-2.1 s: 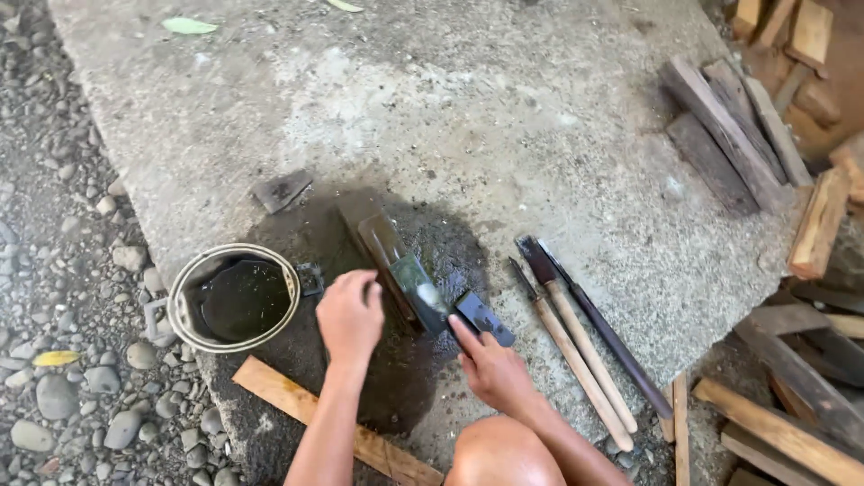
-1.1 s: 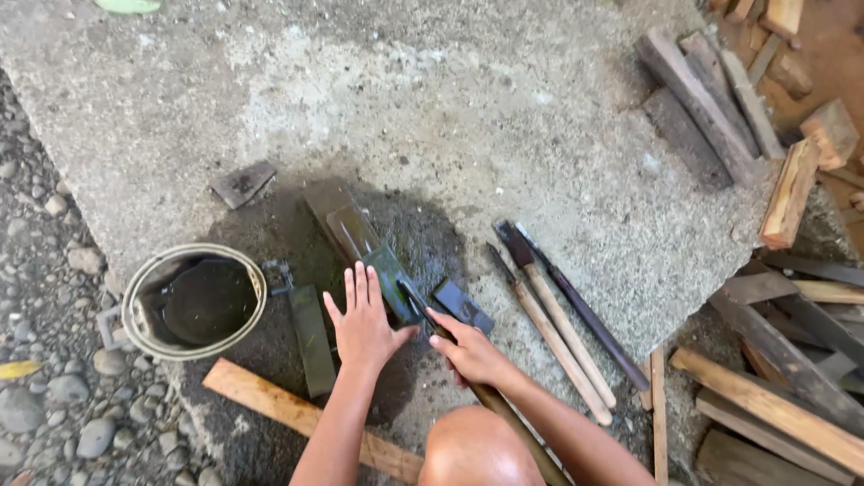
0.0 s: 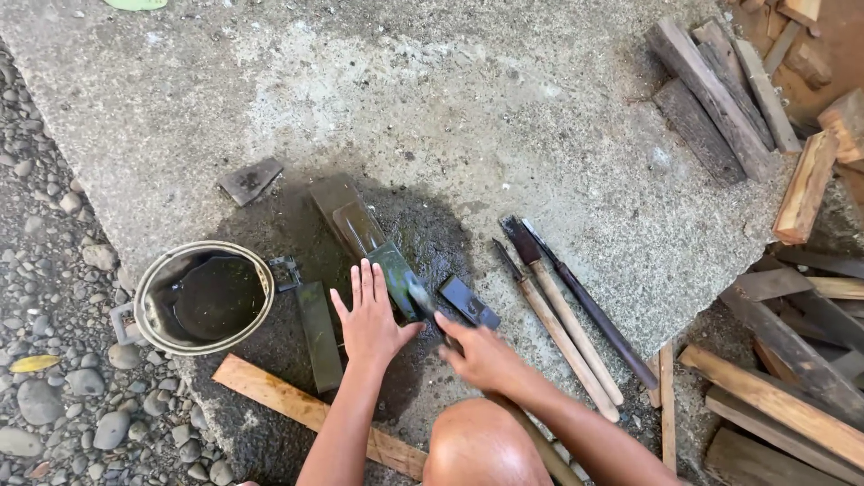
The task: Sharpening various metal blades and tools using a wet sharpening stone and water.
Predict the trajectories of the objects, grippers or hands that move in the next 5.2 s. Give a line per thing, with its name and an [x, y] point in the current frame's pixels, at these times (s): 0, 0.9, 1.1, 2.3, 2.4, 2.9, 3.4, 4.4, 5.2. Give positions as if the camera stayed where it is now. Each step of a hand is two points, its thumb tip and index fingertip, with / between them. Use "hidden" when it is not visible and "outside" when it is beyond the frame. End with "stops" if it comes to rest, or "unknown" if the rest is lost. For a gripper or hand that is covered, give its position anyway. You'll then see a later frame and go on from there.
round-tipped gouge with long wooden handle: [479, 375] [480, 361] [485, 367] [496, 367] [492, 365] [490, 354] [487, 367] [487, 384] [493, 381]
left hand: [420, 329]/[370, 266] [448, 317]/[447, 305] [462, 333]/[465, 325] [477, 359]/[482, 353] [473, 352]/[481, 359] [469, 339]/[488, 358] [424, 348]/[391, 279] [422, 333]/[394, 275] [422, 331]/[396, 277]
right hand: [443, 352]/[438, 314] [491, 341]/[468, 345] [501, 345]/[487, 363] [519, 362]/[496, 363] [516, 368]/[492, 350] [499, 366]/[492, 336] [454, 347]/[448, 311] [441, 364]/[434, 323] [454, 360]/[442, 321]

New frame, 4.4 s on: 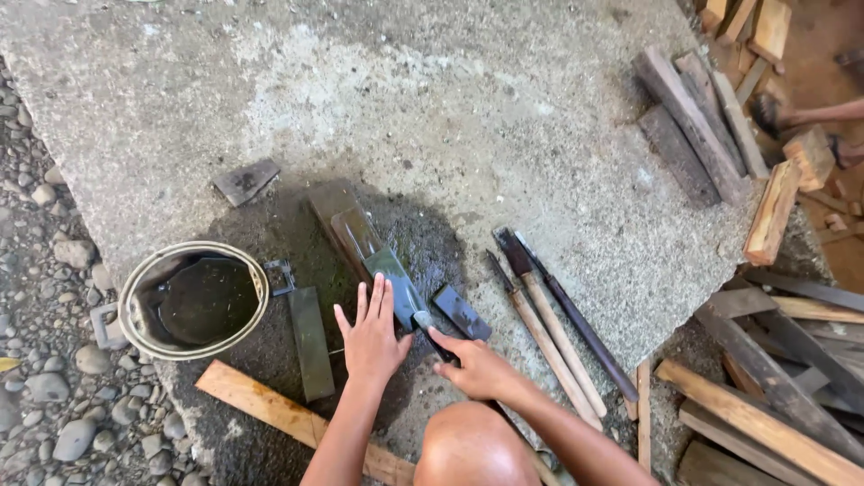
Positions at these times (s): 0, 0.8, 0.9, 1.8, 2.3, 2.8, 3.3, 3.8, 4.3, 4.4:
round-tipped gouge with long wooden handle: [478, 385] [481, 383] [475, 370] [488, 350] [502, 345] [505, 328] [531, 323] stops
left hand: [410, 335]/[384, 276] [411, 333]/[385, 277] [411, 337]/[386, 280] [471, 322]/[470, 314] [470, 318]/[468, 309] [426, 295]/[428, 291] [419, 317]/[419, 315] [417, 321]/[420, 320] stops
right hand: [432, 365]/[426, 323] [443, 362]/[431, 323] [439, 339]/[429, 302] [504, 327]/[474, 334] [502, 329]/[478, 336] [472, 329]/[467, 301] [482, 344]/[472, 321] [481, 343]/[470, 317] [472, 338]/[462, 313] [472, 338]/[460, 312]

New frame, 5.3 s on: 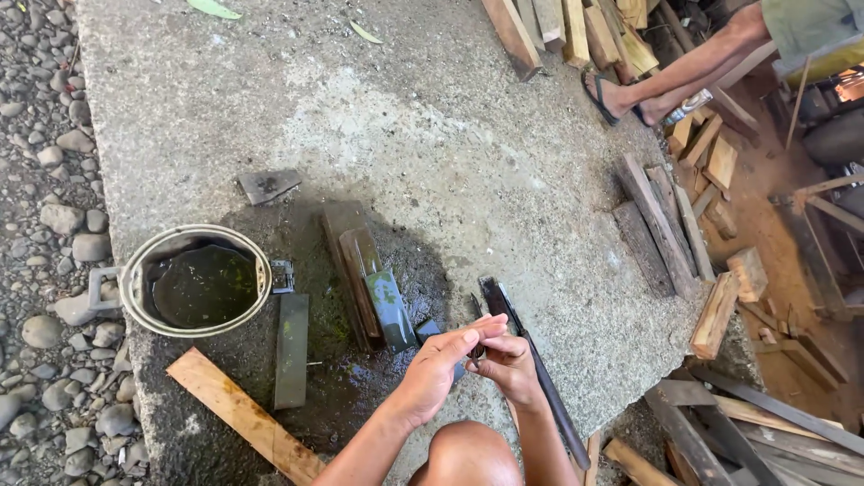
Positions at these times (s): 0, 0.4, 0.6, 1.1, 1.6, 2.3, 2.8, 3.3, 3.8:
round-tipped gouge with long wooden handle: [478, 354] [479, 349] [480, 342] [488, 368] [491, 378] [433, 345] [377, 324] [386, 322] [388, 322]
bunch of three long-handled chisels: [537, 375] [537, 375] [537, 375] [537, 375] [537, 375] [537, 375] [537, 375] [543, 357] [528, 360]
left hand: [470, 334]/[498, 330] [482, 352]/[497, 319] [481, 349]/[497, 314] [428, 305]/[442, 295] [416, 311]/[409, 304] [399, 332]/[413, 325] [386, 319]/[390, 319] [400, 318]/[398, 327] [403, 318]/[400, 328]
right hand: [476, 368]/[479, 338] [479, 365]/[482, 336] [478, 358]/[479, 329] [446, 352]/[455, 320] [440, 353]/[443, 325] [415, 306]/[437, 273] [519, 388]/[560, 342] [516, 391]/[553, 350] [510, 390]/[543, 362]

